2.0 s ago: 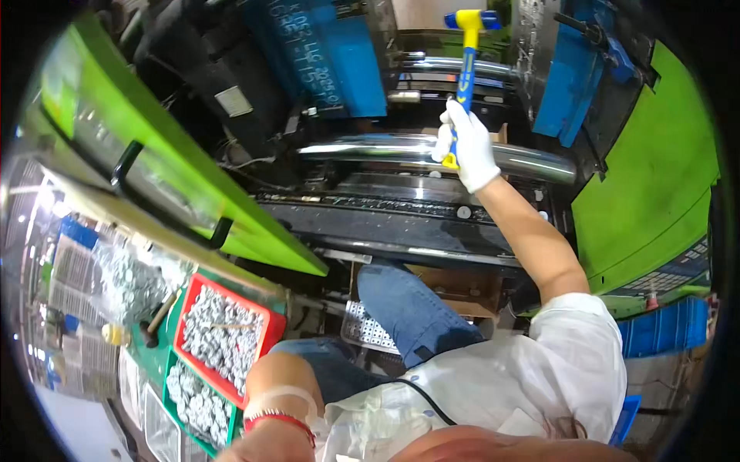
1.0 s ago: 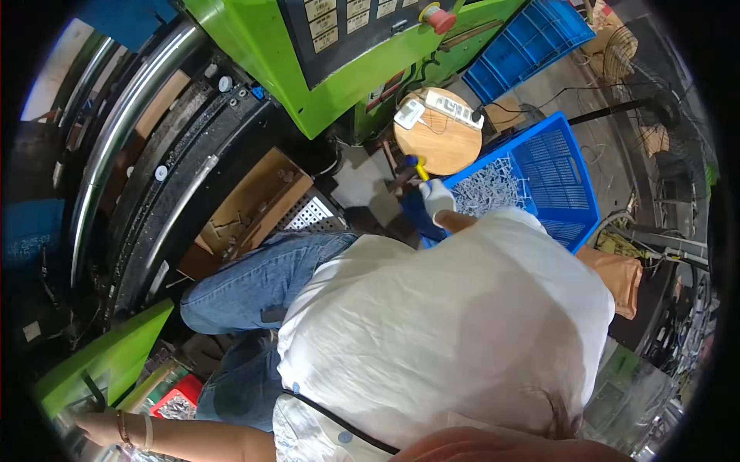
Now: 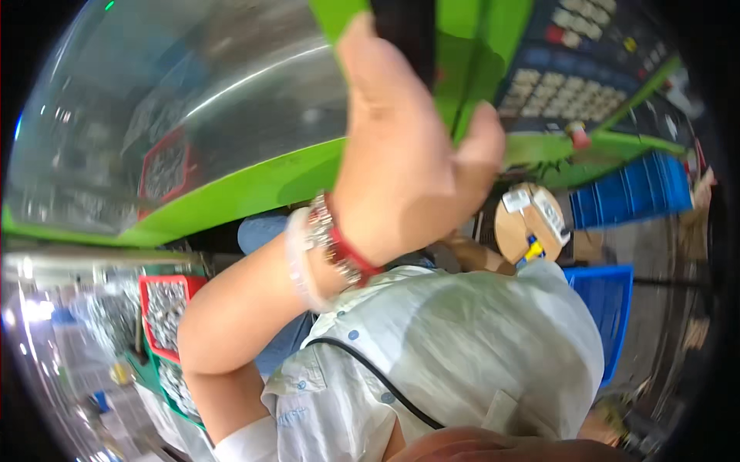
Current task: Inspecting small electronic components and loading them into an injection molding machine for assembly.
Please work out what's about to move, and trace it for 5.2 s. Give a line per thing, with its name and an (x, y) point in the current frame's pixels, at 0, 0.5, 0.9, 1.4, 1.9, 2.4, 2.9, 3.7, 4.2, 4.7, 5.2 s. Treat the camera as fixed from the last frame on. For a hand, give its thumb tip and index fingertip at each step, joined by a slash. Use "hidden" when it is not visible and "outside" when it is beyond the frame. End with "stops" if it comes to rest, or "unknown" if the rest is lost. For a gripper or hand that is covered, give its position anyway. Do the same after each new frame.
green sliding machine door with window: (231, 127) (267, 151) stops
gray plastic sprue: hidden hidden hidden (213, 236) (224, 233) (264, 239) hidden hidden hidden hidden hidden
left hand: (464, 114)/(400, 33) (257, 366)/(247, 345) (251, 292)/(248, 284) (228, 297)/(223, 279) (234, 298)/(230, 282) (226, 281)/(223, 269) (222, 292)/(219, 280) (208, 313)/(205, 303) (209, 313)/(207, 306) (206, 308)/(205, 307) (201, 299)/(199, 293)
right hand: (414, 213)/(411, 210) (401, 221)/(404, 219) (370, 218)/(376, 219) (347, 202)/(353, 198) (327, 189)/(334, 188) (426, 217)/(425, 216) (533, 280)/(533, 277) (366, 198)/(372, 197) (408, 183)/(417, 180) (403, 186)/(413, 183) (390, 188)/(397, 185)

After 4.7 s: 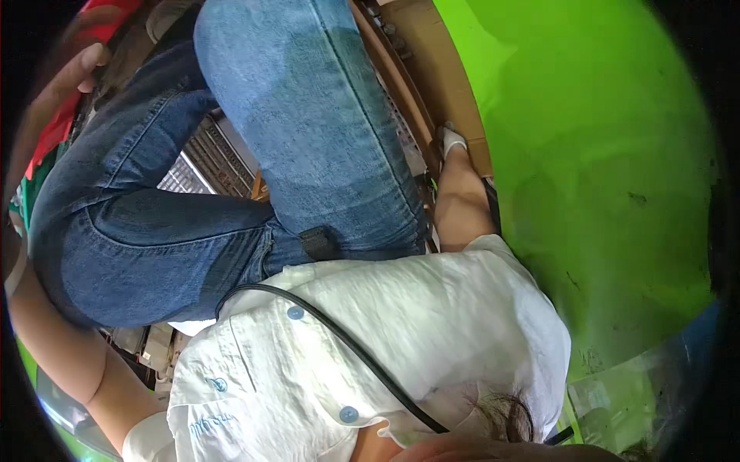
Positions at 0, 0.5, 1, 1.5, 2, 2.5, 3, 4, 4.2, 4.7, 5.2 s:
left hand: (101, 52)/(113, 24) (103, 34)/outside unknown
right hand: (441, 121)/(444, 128) (441, 117)/(445, 121) (277, 262)/(285, 266) outside/(53, 364) (290, 177)/(304, 113) unknown

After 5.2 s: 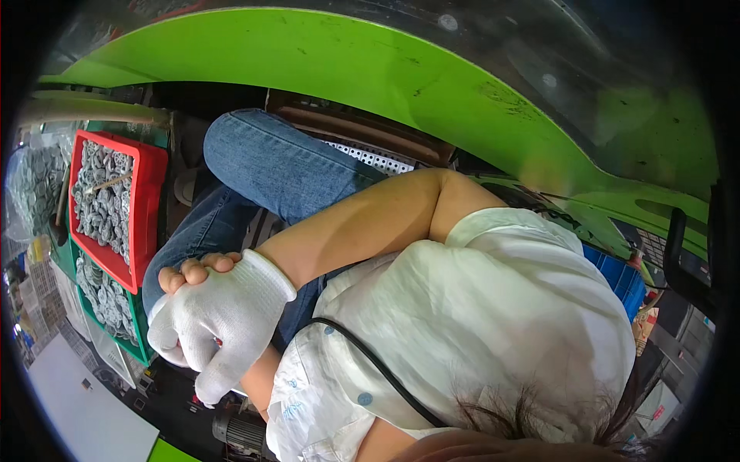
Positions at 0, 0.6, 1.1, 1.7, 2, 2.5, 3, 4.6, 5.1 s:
left hand: (183, 344)/(155, 257) (119, 260)/(109, 239) unknown
right hand: (203, 337)/(188, 330) (343, 111)/(333, 106) (432, 130)/(439, 126) (403, 125)/(406, 124) (403, 124)/(409, 125) (350, 104)/(358, 104) (334, 100)/(342, 98) (348, 94)/(346, 99) (243, 224)/(214, 208)

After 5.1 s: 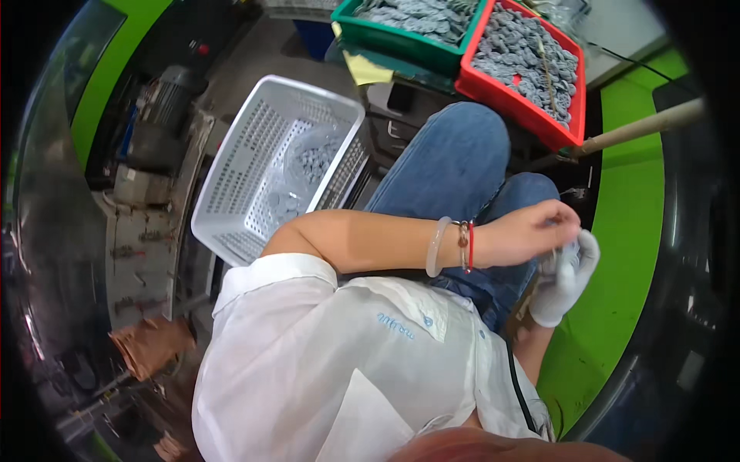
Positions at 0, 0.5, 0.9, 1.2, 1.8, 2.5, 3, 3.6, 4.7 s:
handful of gray plastic wheels: (562, 251) (418, 179) (423, 165) (430, 164) (442, 172) (453, 159) (467, 161) (296, 178) hidden
single gray plastic wheel: hidden hidden hidden hidden hidden hidden (478, 179) (509, 159) (505, 190)
left hand: (573, 228)/(574, 224) (394, 133)/(444, 136) (389, 119)/(446, 115) (396, 116)/(453, 110) (411, 128)/(464, 130) (400, 125)/(466, 128) (449, 127)/(472, 127) (293, 161)/(296, 160) (499, 194)/(502, 169)
right hand: (558, 250)/(566, 228) (422, 209)/(437, 166) (420, 202)/(438, 156) (422, 200)/(439, 173) (434, 206)/(460, 173) (436, 195)/(465, 157) (473, 196)/(480, 155) (512, 166)/(506, 145) (504, 200)/(512, 177)

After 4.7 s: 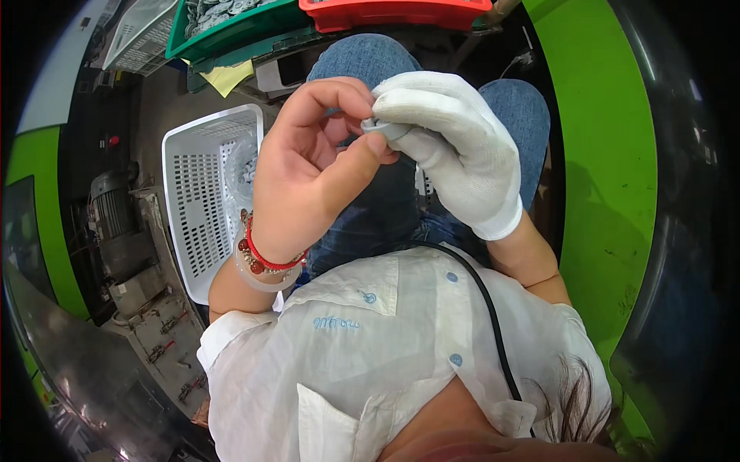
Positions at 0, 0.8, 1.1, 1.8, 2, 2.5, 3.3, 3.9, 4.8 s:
single gray plastic wheel: (386, 128) (400, 142) (402, 144) (407, 148) (409, 147) (411, 148) (410, 144) (407, 136) (405, 143)
left hand: (377, 141)/(370, 103) (382, 160)/(380, 120) (382, 160)/(381, 124) (393, 169)/(385, 129) (395, 168)/(387, 127) (396, 170)/(390, 127) (394, 166)/(390, 125) (380, 152)/(386, 109) (363, 137)/(393, 110)
right hand: (396, 139)/(384, 107) (405, 150)/(389, 116) (408, 152)/(389, 116) (415, 157)/(392, 119) (415, 157)/(394, 118) (418, 158)/(396, 118) (420, 153)/(394, 114) (413, 147)/(399, 98) (408, 152)/(411, 115)

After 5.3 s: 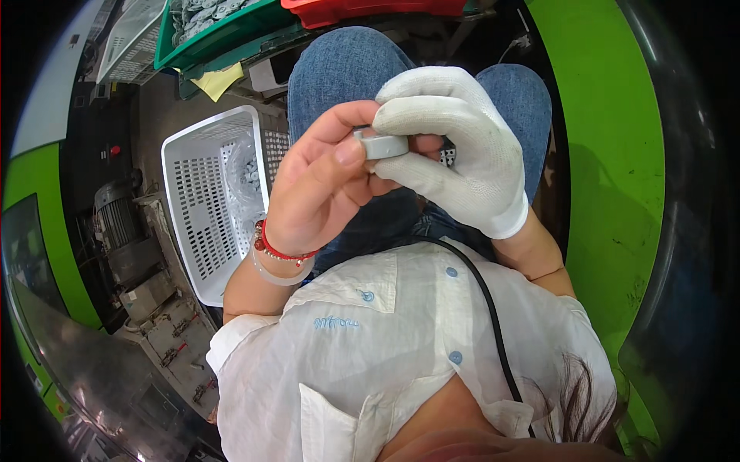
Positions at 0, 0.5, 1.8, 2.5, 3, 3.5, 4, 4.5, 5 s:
green sliding machine door with window: (650, 191) (650, 191) (650, 191) (650, 191) (650, 191) (650, 191) hidden (650, 55) (593, 10)
left hand: (344, 136)/(395, 107) (369, 165)/(383, 103) (221, 180)/(236, 185) outside outside outside outside outside outside
right hand: (386, 162)/(385, 122) (383, 146)/(384, 123) (501, 97)/(485, 70) (450, 91)/(467, 68) (523, 112)/(535, 95) unknown

